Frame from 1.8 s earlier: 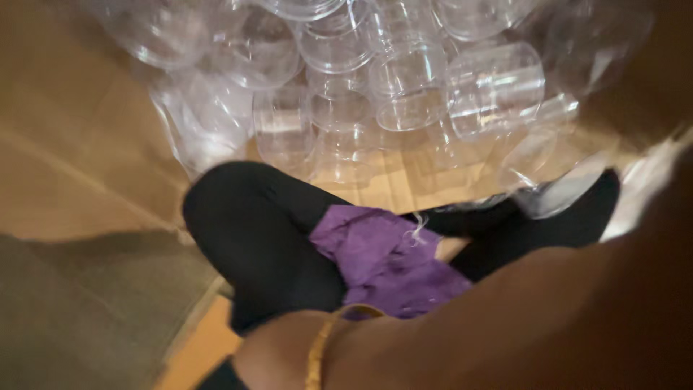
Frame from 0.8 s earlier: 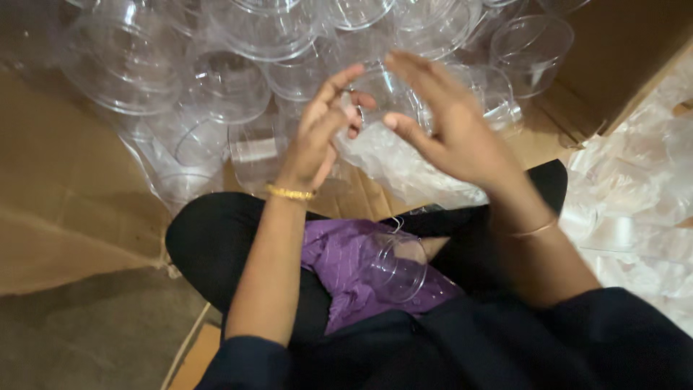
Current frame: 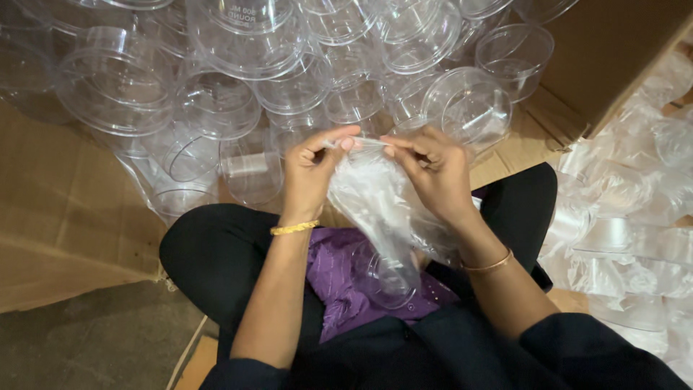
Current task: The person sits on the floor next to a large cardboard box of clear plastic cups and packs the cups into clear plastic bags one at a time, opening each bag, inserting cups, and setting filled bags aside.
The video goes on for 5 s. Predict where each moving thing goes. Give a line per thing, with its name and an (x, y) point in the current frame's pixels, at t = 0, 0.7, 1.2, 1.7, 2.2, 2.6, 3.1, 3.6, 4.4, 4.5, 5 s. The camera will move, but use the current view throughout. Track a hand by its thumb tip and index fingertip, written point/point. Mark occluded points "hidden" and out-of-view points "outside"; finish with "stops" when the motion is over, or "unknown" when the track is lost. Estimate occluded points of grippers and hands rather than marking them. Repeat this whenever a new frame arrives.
clear plastic bag: (384, 200) (310, 114) (326, 83) (398, 98) (509, 123) hidden hidden hidden hidden hidden hidden
clear plastic cup: hidden hidden (318, 54) (359, 75) (521, 105) hidden hidden hidden hidden hidden hidden
clear plastic bag: hidden hidden hidden (350, 135) (405, 153) (493, 177) (493, 192) (460, 167) (526, 159) (497, 174) (480, 163)
clear plastic cup: (468, 108) (468, 108) (468, 108) (468, 108) (468, 108) (468, 108) (468, 108) (468, 108) (468, 108) (470, 111) (432, 152)
left hand: (349, 143)/(354, 130) (224, 87)/(205, 103) (253, 42)/(263, 22) (305, 51)/(312, 40) (375, 70)/(376, 54) (406, 69)/(419, 53) (413, 139)/(416, 100) (412, 144)/(415, 150) (420, 108)/(420, 94) (413, 111)/(417, 104) (390, 123)/(390, 122)
right hand: (395, 154)/(391, 138) (381, 53)/(378, 56) (369, 3)/outside (403, 20)/(400, 16) (565, 130)/(543, 117) (621, 143)/(611, 137) (443, 132)/(426, 132) (463, 138)/(454, 141) (515, 96)/(517, 95) (502, 105)/(502, 105) (470, 137)/(454, 138)

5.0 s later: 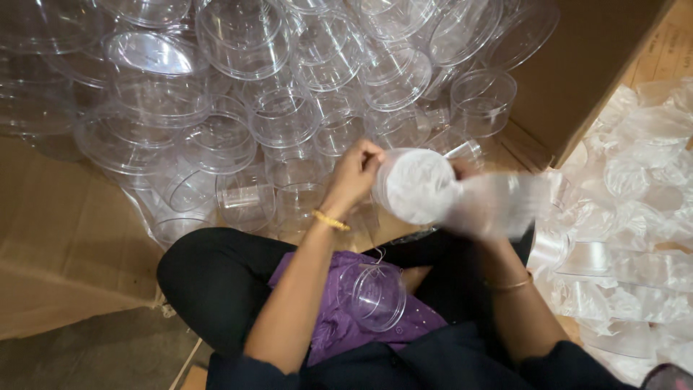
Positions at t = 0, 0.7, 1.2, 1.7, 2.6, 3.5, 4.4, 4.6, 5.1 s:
clear plastic bag: (455, 195) (630, 261) (660, 273) (660, 273) hidden hidden hidden hidden hidden
clear plastic cup: (414, 184) (630, 261) (660, 273) (660, 273) hidden hidden hidden hidden hidden
wrapped pack of plastic bags: hidden hidden (415, 241) (437, 257) (482, 257) (330, 217) (349, 221) stops
left hand: (380, 155)/(381, 154) (421, 234)/(425, 213) (396, 220)/(395, 214) (393, 241)/(394, 232) (432, 273)/(444, 209) (374, 277)/(378, 213) (307, 180)/(306, 179) stops
right hand: (454, 169)/(441, 170) (661, 241)/(659, 241) (431, 238)/(431, 231) (458, 297)/(459, 287) (512, 237)/(497, 182) (450, 146)/(445, 137) (362, 258)/(348, 225) (360, 234)/(351, 202) (347, 210)/(351, 200)

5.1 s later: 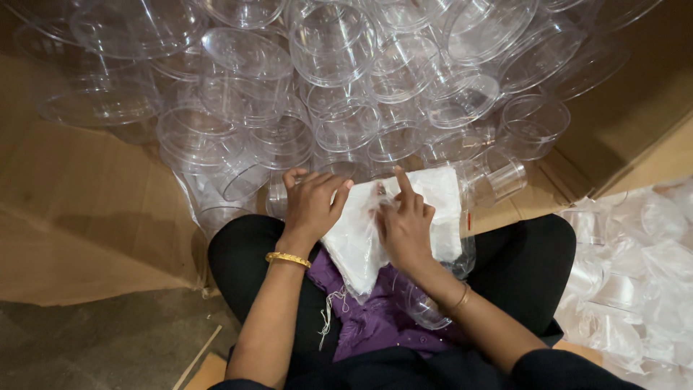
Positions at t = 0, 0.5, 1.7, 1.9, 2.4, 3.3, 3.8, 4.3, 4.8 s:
wrapped pack of plastic bags: (390, 225) (392, 228) (404, 270) stops
loose bunch of plastic bags: hidden hidden (393, 166) (373, 189) (378, 202) (386, 194) (306, 184) (317, 90) (335, 143)
clear plastic bag: hidden hidden hidden hidden hidden (414, 194) (393, 140) outside (411, 55)
left hand: (349, 183)/(345, 186) (386, 232)/(388, 181) (349, 188)/(368, 174) (349, 161)/(347, 156) (347, 187)/(349, 187) (358, 123)/(349, 119) (313, 87)/(292, 96) outside outside
right hand: (377, 218)/(382, 208) (383, 235)/(385, 222) (452, 154)/(452, 152) (426, 177)/(439, 157) (384, 158)/(388, 155) (412, 116)/(399, 111) (511, 35)/(480, 74) outside (396, 11)/outside

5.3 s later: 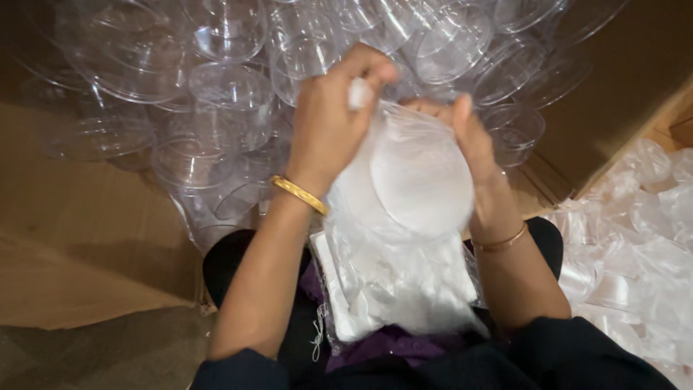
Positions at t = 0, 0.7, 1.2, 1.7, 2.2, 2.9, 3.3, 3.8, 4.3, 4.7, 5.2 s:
loose bunch of plastic bags: (355, 195) (415, 222) (406, 212) (401, 222) (383, 218) (363, 236) (244, 258) (250, 227) (328, 203) (346, 214) (393, 184)
clear plastic bag: hidden hidden hidden (426, 257) (432, 160) (410, 177) (336, 185) (263, 165) (371, 131) (376, 192) (651, 289)
clear plastic cup: (231, 105) (231, 105) (231, 105) (231, 105) (231, 105) (231, 105) (231, 105) (231, 105) (348, 111) (379, 187) (652, 290)
left hand: (375, 75)/(382, 69) (417, 107)/(423, 118) (408, 149)/(412, 135) (402, 163)/(399, 158) (383, 168)/(382, 143) (342, 183)/(348, 180) (251, 177)/(241, 178) (196, 122)/(194, 116) (303, 88)/(302, 84) (345, 95)/(347, 93) (361, 90)/(376, 106)
right hand: (467, 104)/(392, 140) (636, 189)/(639, 178) (433, 153)/(427, 141) (426, 132)/(422, 129) (413, 189)/(416, 156) (411, 179)/(402, 154) (377, 153)/(374, 153) (307, 121)/(301, 115) (383, 77)/(382, 80) (425, 98)/(378, 125) (656, 250)/(653, 254)

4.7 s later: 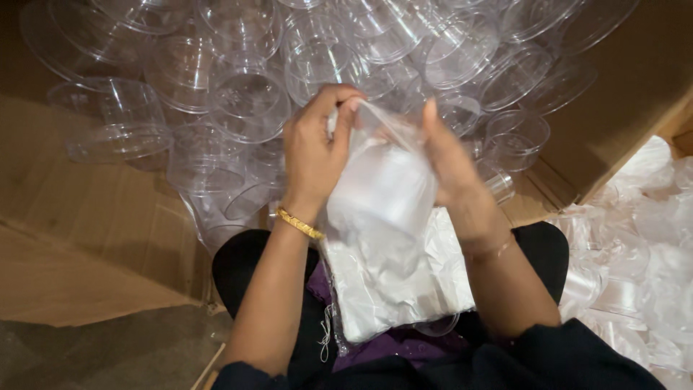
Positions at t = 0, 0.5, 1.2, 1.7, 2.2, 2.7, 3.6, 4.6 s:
loose bunch of plastic bags: (352, 217) (398, 187) (414, 192) (412, 197) (395, 137) (381, 88) (419, 153) (410, 168)
clear plastic bag: (381, 195) (650, 295) hidden hidden hidden hidden hidden hidden
clear plastic cup: (388, 190) (650, 295) hidden hidden hidden hidden hidden hidden
clear plastic bag: hidden hidden hidden (438, 160) (542, 32) (488, 84) (511, 223) hidden
clear plastic cup: hidden hidden hidden hidden hidden (452, 10) (515, 240) hidden
left hand: (353, 101)/(355, 99) (369, 96)/(382, 112) (417, 137)/(418, 128) (377, 106)/(377, 141) unknown
right hand: (429, 105)/(384, 130) (653, 256)/(651, 260) (434, 142)/(434, 135) (480, 129)/(478, 148) outside outside (515, 178)/(502, 186) (444, 94)/(435, 89)

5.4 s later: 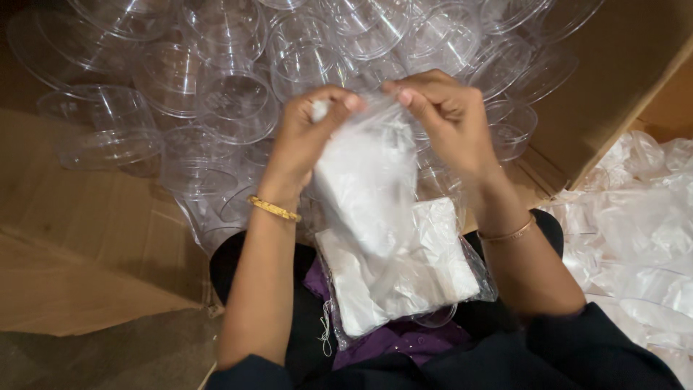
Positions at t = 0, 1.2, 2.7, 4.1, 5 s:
loose bunch of plastic bags: (363, 184) (351, 127) (377, 229) (357, 298) (361, 269)
clear plastic bag: (384, 163) (396, 37) (420, 210) (400, 243) (377, 226)
clear plastic cup: hidden hidden (381, 172) (362, 200) (381, 191)
left hand: (355, 100)/(361, 107) outside (348, 165)/(352, 165) (331, 214)/(329, 190) (339, 157)/(339, 160)
right hand: (405, 96)/(395, 96) outside (421, 158)/(412, 155) (396, 189)/(392, 184) (409, 141)/(397, 141)

